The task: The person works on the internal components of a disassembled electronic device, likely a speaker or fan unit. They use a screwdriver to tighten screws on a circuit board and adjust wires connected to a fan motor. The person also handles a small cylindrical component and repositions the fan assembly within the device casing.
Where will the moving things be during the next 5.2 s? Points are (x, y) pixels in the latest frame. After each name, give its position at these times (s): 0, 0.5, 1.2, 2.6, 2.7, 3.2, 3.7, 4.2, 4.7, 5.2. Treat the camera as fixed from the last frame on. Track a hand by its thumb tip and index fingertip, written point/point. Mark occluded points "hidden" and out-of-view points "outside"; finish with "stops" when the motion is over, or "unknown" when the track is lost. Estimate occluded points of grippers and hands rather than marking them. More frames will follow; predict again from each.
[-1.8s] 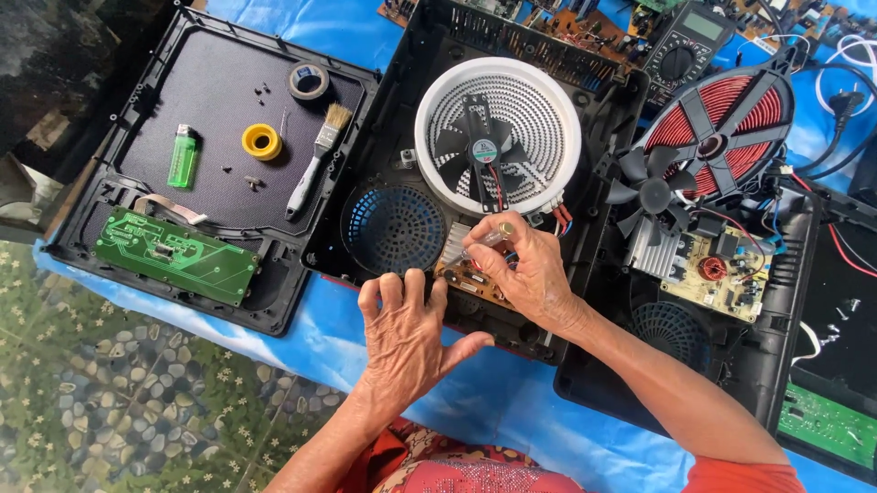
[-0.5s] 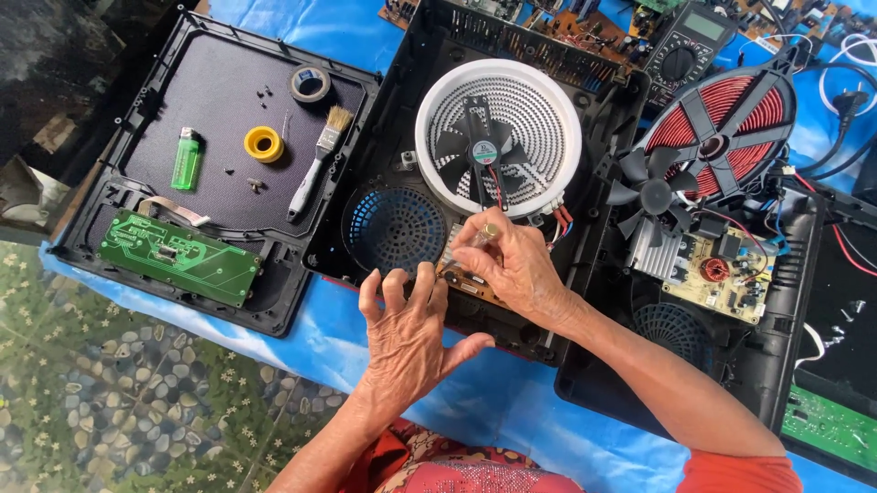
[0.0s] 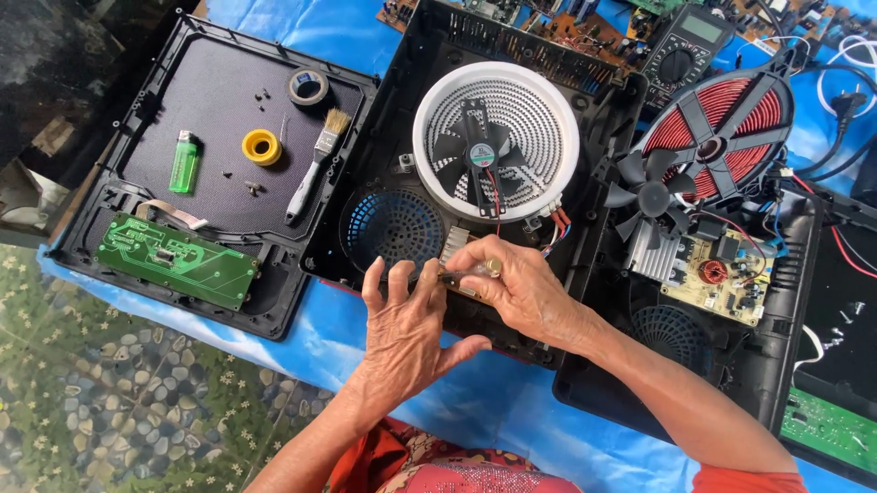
clear tester screwdriver with brass cap: (476, 271) (477, 286) (481, 262) (482, 280) (481, 281) (481, 278) (470, 281) (466, 282) (454, 283) hidden
left hand: (495, 340)/(438, 294) (486, 341)/(432, 305) (475, 341)/(429, 302) stops
right hand: (456, 279)/(457, 263) (455, 295)/(451, 282) (458, 268)/(464, 252) (466, 280)/(472, 271) (466, 281)/(473, 272) (463, 277)/(472, 266) (452, 286)/(454, 262) (452, 282)/(457, 265) (456, 283)/(451, 275) (457, 290)/(456, 293)

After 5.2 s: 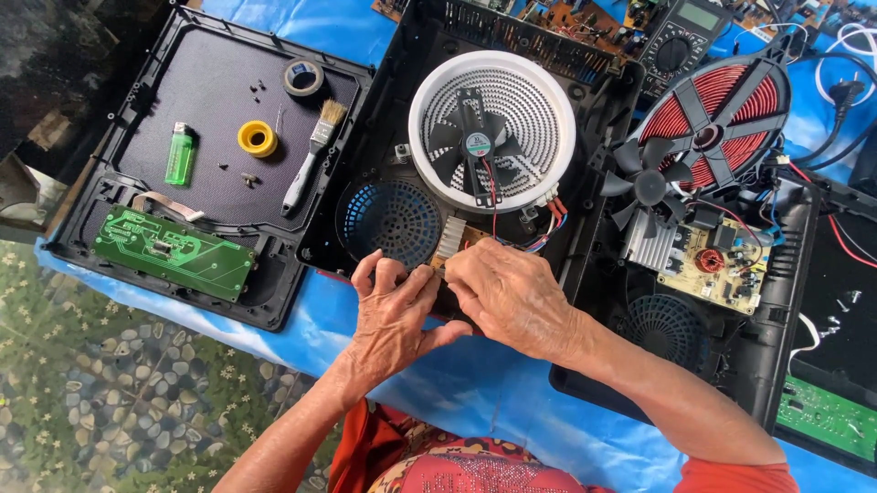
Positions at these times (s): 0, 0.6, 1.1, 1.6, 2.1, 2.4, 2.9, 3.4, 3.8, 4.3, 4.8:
clear tester screwdriver with brass cap: hidden hidden hidden hidden hidden (465, 259) (474, 242) (477, 233) (474, 234) (470, 249) (473, 247)
right hand: (452, 278)/(452, 281) (454, 286)/(458, 293) (457, 276)/(462, 288) (457, 281)/(459, 296) (457, 280)/(459, 289) (476, 263)/(469, 251) (467, 246)/(474, 230) (470, 238)/(481, 219) (469, 237)/(479, 221) (462, 255)/(463, 242) (454, 256)/(461, 239)

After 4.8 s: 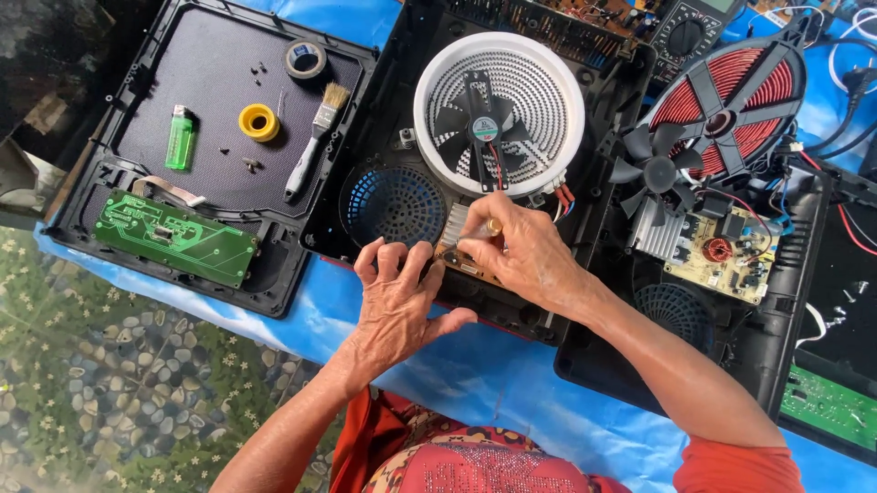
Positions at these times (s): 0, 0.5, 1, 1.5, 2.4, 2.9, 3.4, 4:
clear tester screwdriver with brass cap: (481, 233) (476, 229) (483, 221) (480, 229) (468, 238) (470, 232) (460, 229) (447, 244)
right hand: (461, 242)/(469, 225) (462, 236)/(467, 220) (468, 218)/(488, 208) (459, 229)/(478, 220) (438, 246)/(446, 233) (447, 234)/(462, 223) (435, 237)/(447, 215) (446, 246)/(443, 228)

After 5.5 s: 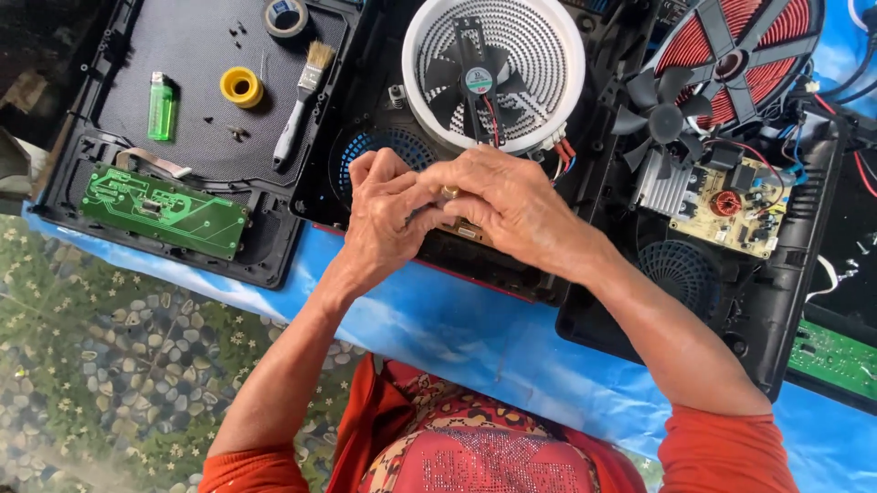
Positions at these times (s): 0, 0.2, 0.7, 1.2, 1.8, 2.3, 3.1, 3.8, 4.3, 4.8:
clear tester screwdriver with brass cap: (447, 194) (446, 195) (450, 203) (626, 219) (676, 266) (730, 310) (771, 309) (782, 265) (566, 160) (443, 204)
black cooling fan with bracket and green label: (477, 79) (477, 79) (477, 79) (477, 79) (477, 79) (477, 79) (477, 79) (488, 79) (448, 118) (391, 168)
left hand: (454, 197)/(438, 203) (455, 214)/(435, 211) (453, 220)/(439, 220) (427, 209)/(410, 215) (412, 206)/(411, 224) (448, 206)/(438, 189) (530, 219)/(509, 194) (482, 11)/(482, 6) (423, 76)/(414, 72) (369, 115)/(369, 111)
right hand: (429, 201)/(421, 185) (426, 216)/(432, 190) (426, 207)/(444, 196) (636, 214)/(656, 200) (697, 268)/(712, 258) (775, 317)/(793, 310) (832, 315)/(831, 310) (793, 238)/(791, 237) (525, 148)/(499, 116) (430, 186)/(427, 195)

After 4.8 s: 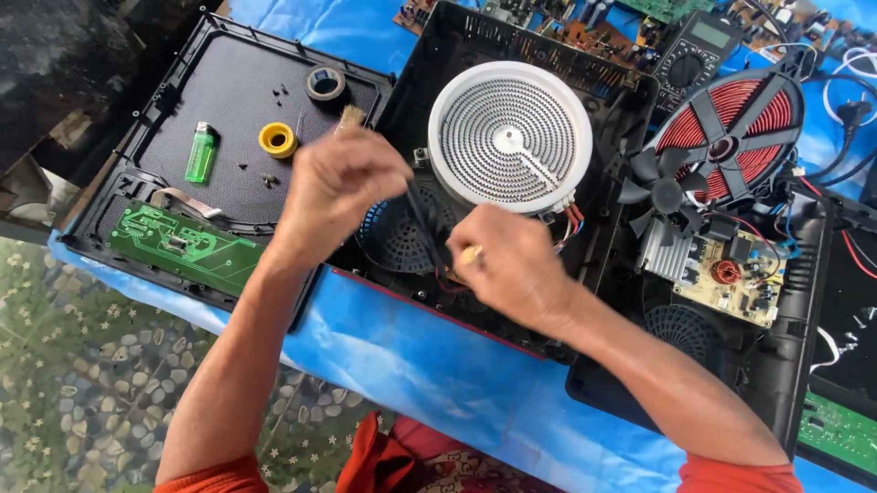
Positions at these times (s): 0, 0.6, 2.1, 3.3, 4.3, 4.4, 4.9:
clear tester screwdriver with brass cap: (467, 257) (486, 208) hidden hidden (451, 219) (461, 224) hidden
black cooling fan with bracket and green label: (422, 222) (400, 217) (418, 217) (410, 208) stops
left hand: (409, 174)/(409, 171) (365, 180)/(364, 162) (376, 189)/(392, 187) (388, 212)/(387, 171) (386, 199)/(398, 165) (384, 200)/(397, 167) (371, 192)/(378, 165)
right hand: (455, 240)/(453, 248) (466, 221)/(460, 215) (422, 210)/(432, 188) (416, 248)/(428, 215) (441, 235)/(439, 219) (451, 237)/(448, 225) (439, 274)/(432, 229)

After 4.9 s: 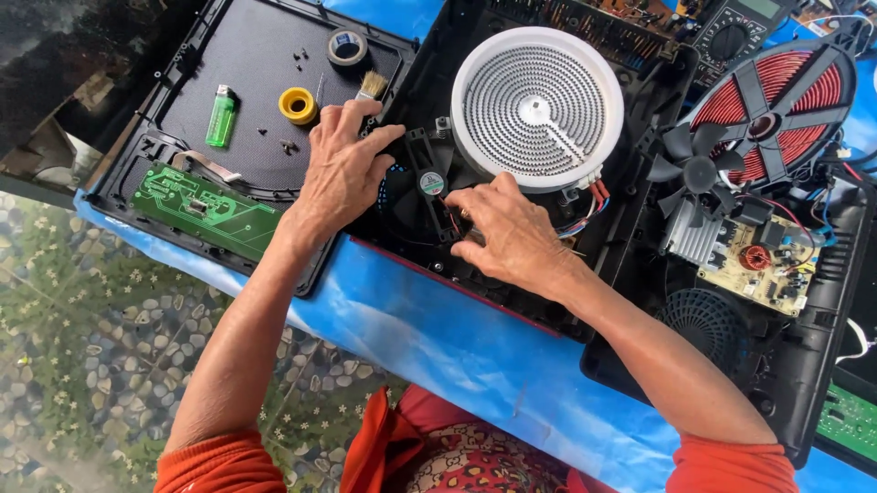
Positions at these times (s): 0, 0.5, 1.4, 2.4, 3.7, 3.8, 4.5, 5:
clear tester screwdriver with brass cap: hidden hidden (458, 190) (461, 193) (461, 197) (461, 198) (462, 196) (453, 217)
left hand: (388, 162)/(397, 134) (385, 148)/(384, 151) (392, 125)/(390, 139) (397, 140)/(397, 144) (397, 138)/(400, 142) (392, 130)/(398, 129) (461, 260)/(435, 201) (434, 235)/(424, 194)
right hand: (454, 248)/(449, 202) (456, 243)/(442, 208) (451, 212)/(449, 198) (451, 220)/(454, 202) (451, 216)/(454, 205) (452, 217)/(454, 206) (454, 210)/(453, 209) (450, 242)/(448, 211)

